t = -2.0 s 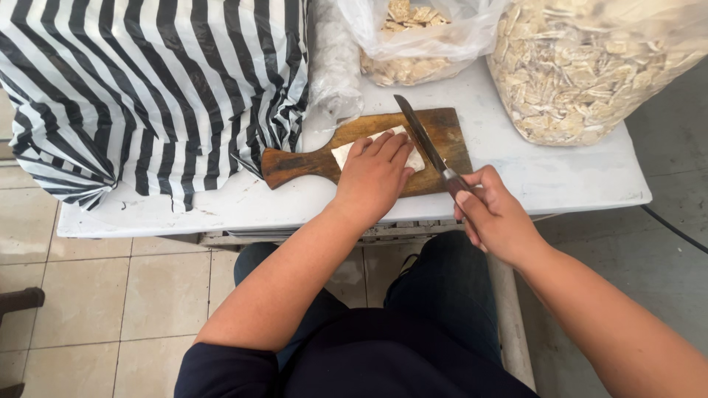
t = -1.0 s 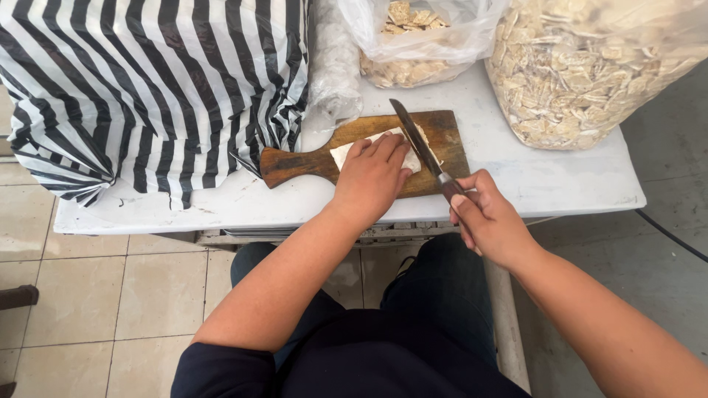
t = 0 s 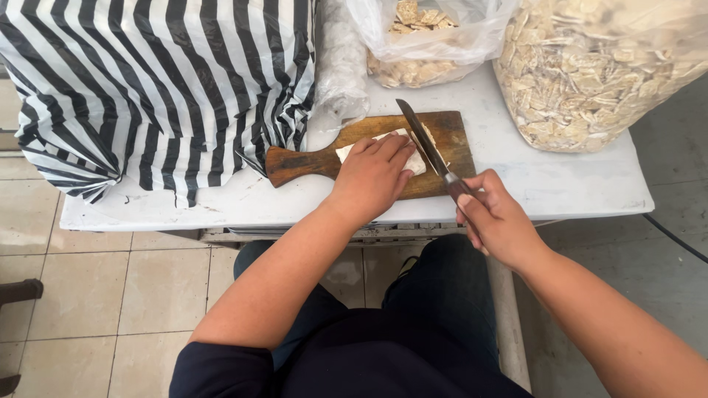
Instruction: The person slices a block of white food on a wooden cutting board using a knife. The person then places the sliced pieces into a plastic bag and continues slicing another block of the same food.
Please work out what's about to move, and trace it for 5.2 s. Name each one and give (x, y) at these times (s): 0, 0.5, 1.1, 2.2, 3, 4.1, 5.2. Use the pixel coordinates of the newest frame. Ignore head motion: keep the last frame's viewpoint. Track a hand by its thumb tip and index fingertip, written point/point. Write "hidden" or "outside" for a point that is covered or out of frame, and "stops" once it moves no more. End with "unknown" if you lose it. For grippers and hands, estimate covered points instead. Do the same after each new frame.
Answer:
knife with wooden handle: (438, 163) (431, 170) (434, 164) (432, 169) (430, 158) (419, 163) (419, 166)
left hand: (409, 174)/(411, 145) (408, 173)/(411, 146) (409, 173)/(410, 146) (408, 173)/(408, 147) (404, 173)/(407, 146) (411, 187)/(410, 160) (410, 188)/(408, 161)
right hand: (464, 198)/(463, 192) (454, 206)/(453, 201) (462, 201)/(461, 194) (459, 206)/(459, 199) (453, 193)/(453, 186) (443, 198)/(446, 187) (444, 200)/(444, 191)

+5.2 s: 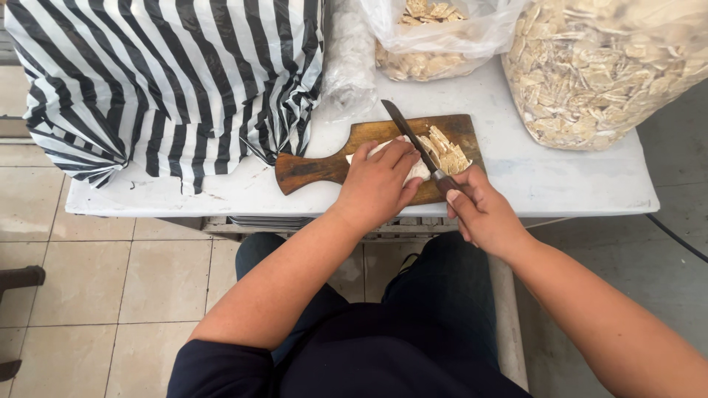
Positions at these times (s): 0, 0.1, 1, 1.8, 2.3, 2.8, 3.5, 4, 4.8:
knife with wooden handle: (426, 160) (431, 159) (427, 167) (430, 175) (436, 170) (425, 172) (437, 178) (422, 166) (439, 181)
right hand: (450, 194)/(451, 186) (453, 194)/(454, 184) (451, 199)/(450, 191) (453, 211)/(453, 206) (463, 207)/(463, 198) (447, 206)/(446, 199) (466, 214)/(463, 204) (443, 199)/(440, 193) (469, 220)/(466, 208)

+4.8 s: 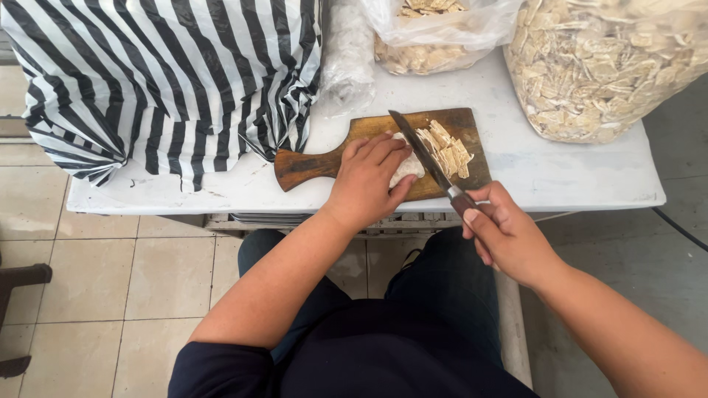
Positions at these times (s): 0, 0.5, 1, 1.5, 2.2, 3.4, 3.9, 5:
knife with wooden handle: (438, 176) (420, 160) (434, 160) (428, 175) (442, 164) (447, 179) (428, 155) (430, 164)
right hand: (468, 215)/(465, 203) (440, 195)/(439, 190) (462, 198)/(462, 188) (456, 213)/(453, 206) (464, 199)/(465, 192) (477, 217)/(474, 210) (452, 192)/(454, 181) (455, 201)/(454, 194)

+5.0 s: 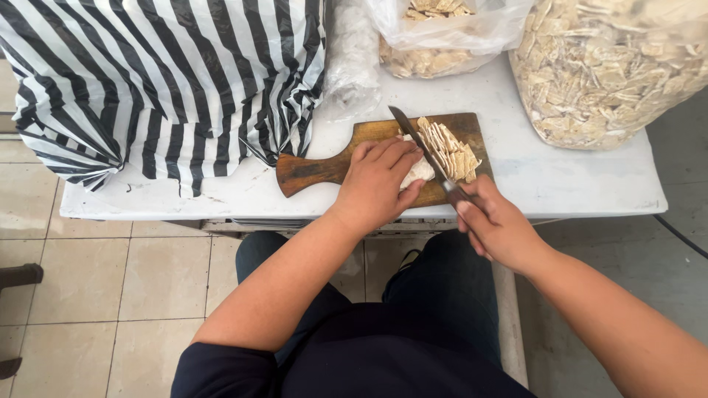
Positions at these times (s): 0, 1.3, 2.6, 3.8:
right hand: (461, 207)/(460, 200) (458, 191)/(458, 181) (475, 217)/(472, 207) (470, 218)/(465, 211)

